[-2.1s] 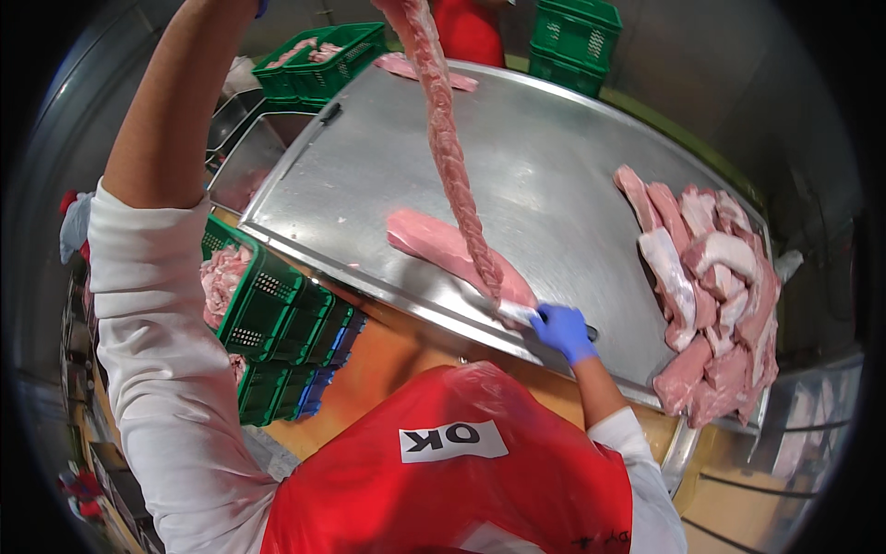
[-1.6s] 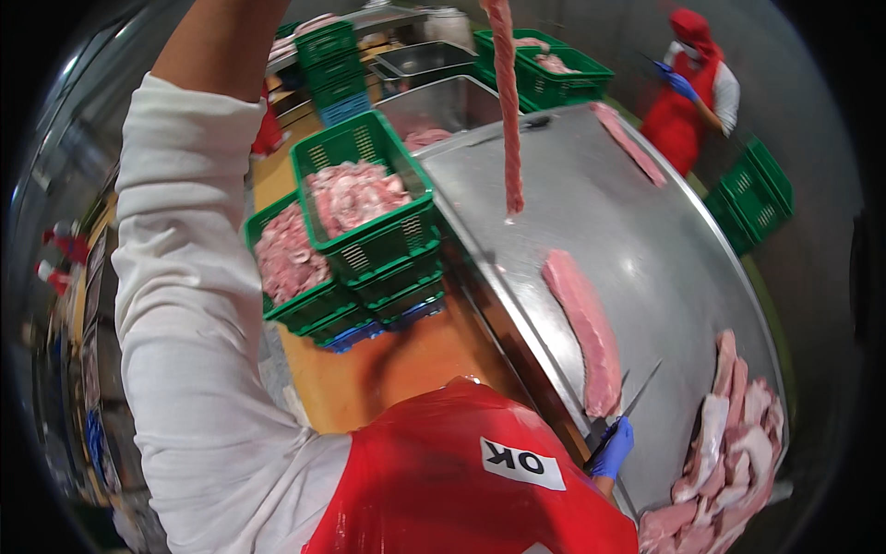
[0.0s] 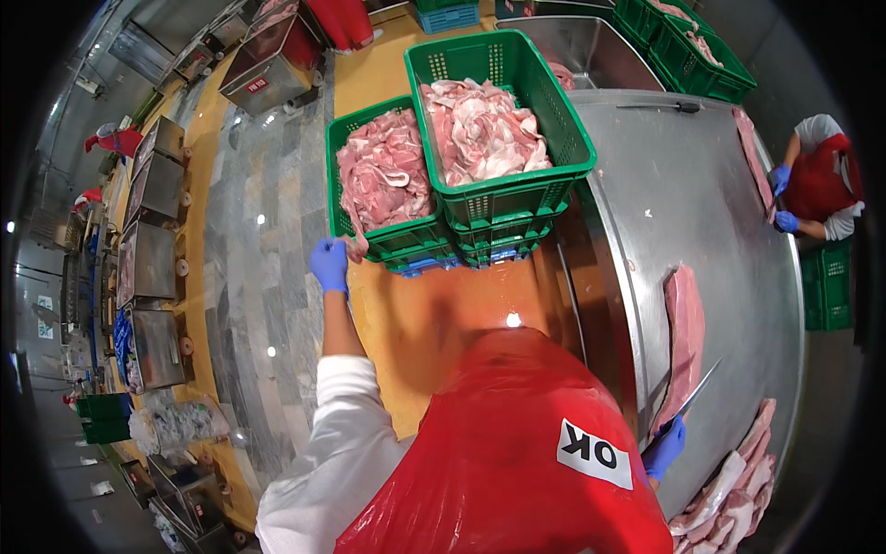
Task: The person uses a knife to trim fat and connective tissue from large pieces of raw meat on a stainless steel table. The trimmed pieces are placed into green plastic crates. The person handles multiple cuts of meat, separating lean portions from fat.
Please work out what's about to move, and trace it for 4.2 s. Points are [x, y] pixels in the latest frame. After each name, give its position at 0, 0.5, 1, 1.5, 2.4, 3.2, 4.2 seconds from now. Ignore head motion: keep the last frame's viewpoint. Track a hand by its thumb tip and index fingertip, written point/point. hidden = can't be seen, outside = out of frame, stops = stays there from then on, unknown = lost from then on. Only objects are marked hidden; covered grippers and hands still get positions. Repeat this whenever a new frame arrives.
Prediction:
knife with black handle: [691, 397] [688, 433] [663, 481] [656, 494] [655, 469] [671, 443] [670, 448]
large pink pork loin: [684, 339] [684, 339] [684, 339] [668, 351] [668, 373] [672, 383] [674, 388]
left hand: [331, 238]/[328, 240] [313, 108]/[304, 108] [656, 240]/[665, 219] [655, 425]/[684, 410] [672, 425]/[681, 419] [698, 419]/[697, 420] [696, 419]/[695, 418]
right hand: [681, 416]/[672, 421] [669, 464]/[660, 466] [649, 492]/[641, 492] [641, 503]/[637, 502] [637, 486]/[638, 484] [655, 451]/[662, 450] [652, 459]/[658, 456]

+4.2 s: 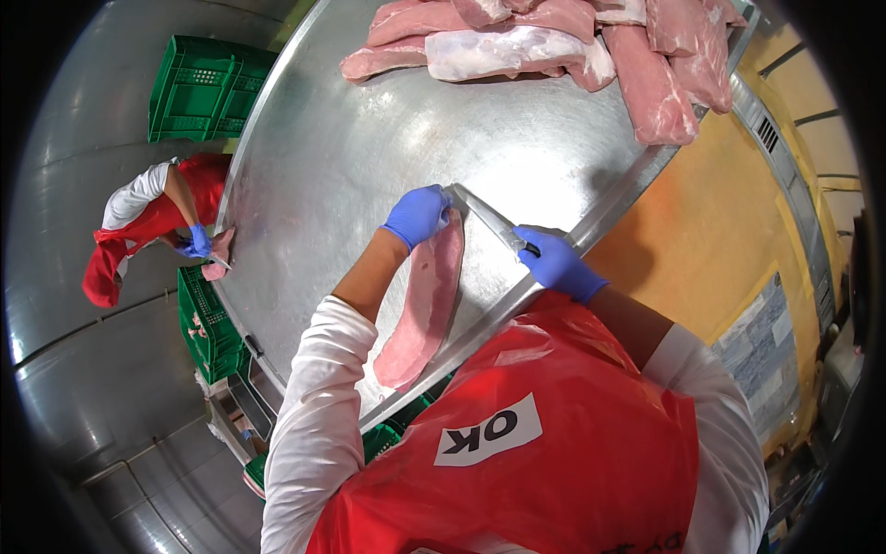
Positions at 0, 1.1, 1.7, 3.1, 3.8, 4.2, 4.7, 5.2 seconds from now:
knife with black handle: [497, 226] [468, 245] [493, 235] [560, 214] [594, 226] [603, 225] [511, 204] [475, 184]
large pink pork loin: [431, 299] [428, 301] [419, 307] [414, 311] [385, 289] stops
small meat scrap: hidden [440, 207] [354, 259] hidden hidden hidden hidden hidden
left hand: [443, 213]/[445, 208] [431, 204]/[429, 196] [343, 261]/[349, 260] [424, 330]/[409, 310] [424, 248]/[377, 227] [424, 255]/[390, 231] [445, 253]/[417, 231] [458, 235]/[448, 216]
right hand: [522, 252]/[518, 230] [483, 265]/[476, 236] [532, 255]/[520, 241] [577, 250]/[580, 235] [608, 262]/[607, 254] [617, 260]/[616, 247] [542, 221]/[538, 209] [506, 189]/[502, 181]

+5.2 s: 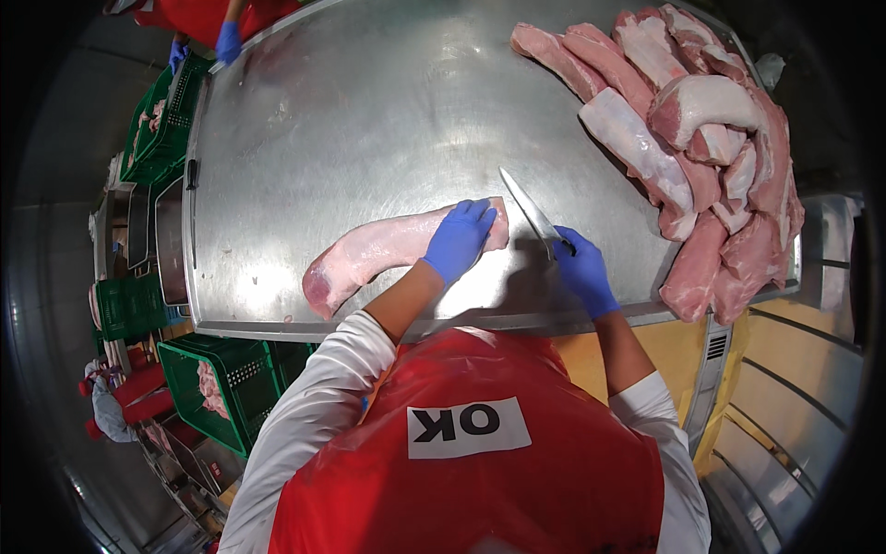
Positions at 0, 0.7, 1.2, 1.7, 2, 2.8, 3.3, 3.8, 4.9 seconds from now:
knife with black handle: [536, 217] [521, 210] [508, 208] [494, 203] [505, 215] [525, 248] [519, 245] [511, 239] [500, 220]
large pink pork loin: [399, 241] [406, 231] [414, 227] [416, 227] [414, 231] [425, 252] [418, 245] [422, 240] [413, 237]
left hand: [483, 240]/[490, 219] [484, 252]/[496, 232] [483, 254]/[495, 233] [481, 252]/[494, 232] [480, 253]/[493, 233] [491, 215]/[501, 211] [486, 204]/[492, 204] [488, 200]/[494, 202] [491, 190]/[495, 188]
right hand: [557, 244]/[555, 234] [552, 224]/[547, 213] [541, 221]/[535, 208] [522, 220]/[518, 208] [532, 231]/[527, 219] [544, 273]/[544, 261] [535, 269]/[536, 255] [521, 259]/[522, 243] [498, 237]/[499, 223]

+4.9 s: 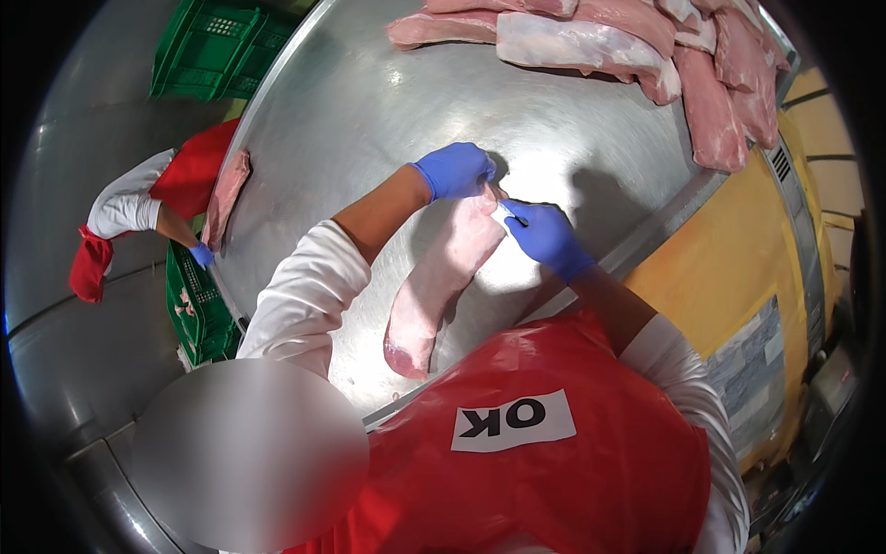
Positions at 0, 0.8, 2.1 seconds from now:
knife with black handle: [505, 204] [498, 216] [478, 229]
left hand: [478, 184]/[480, 180] [473, 182]/[476, 178] [460, 185]/[466, 177]
right hand: [514, 220]/[507, 206] [512, 225]/[506, 209] [496, 240]/[488, 223]

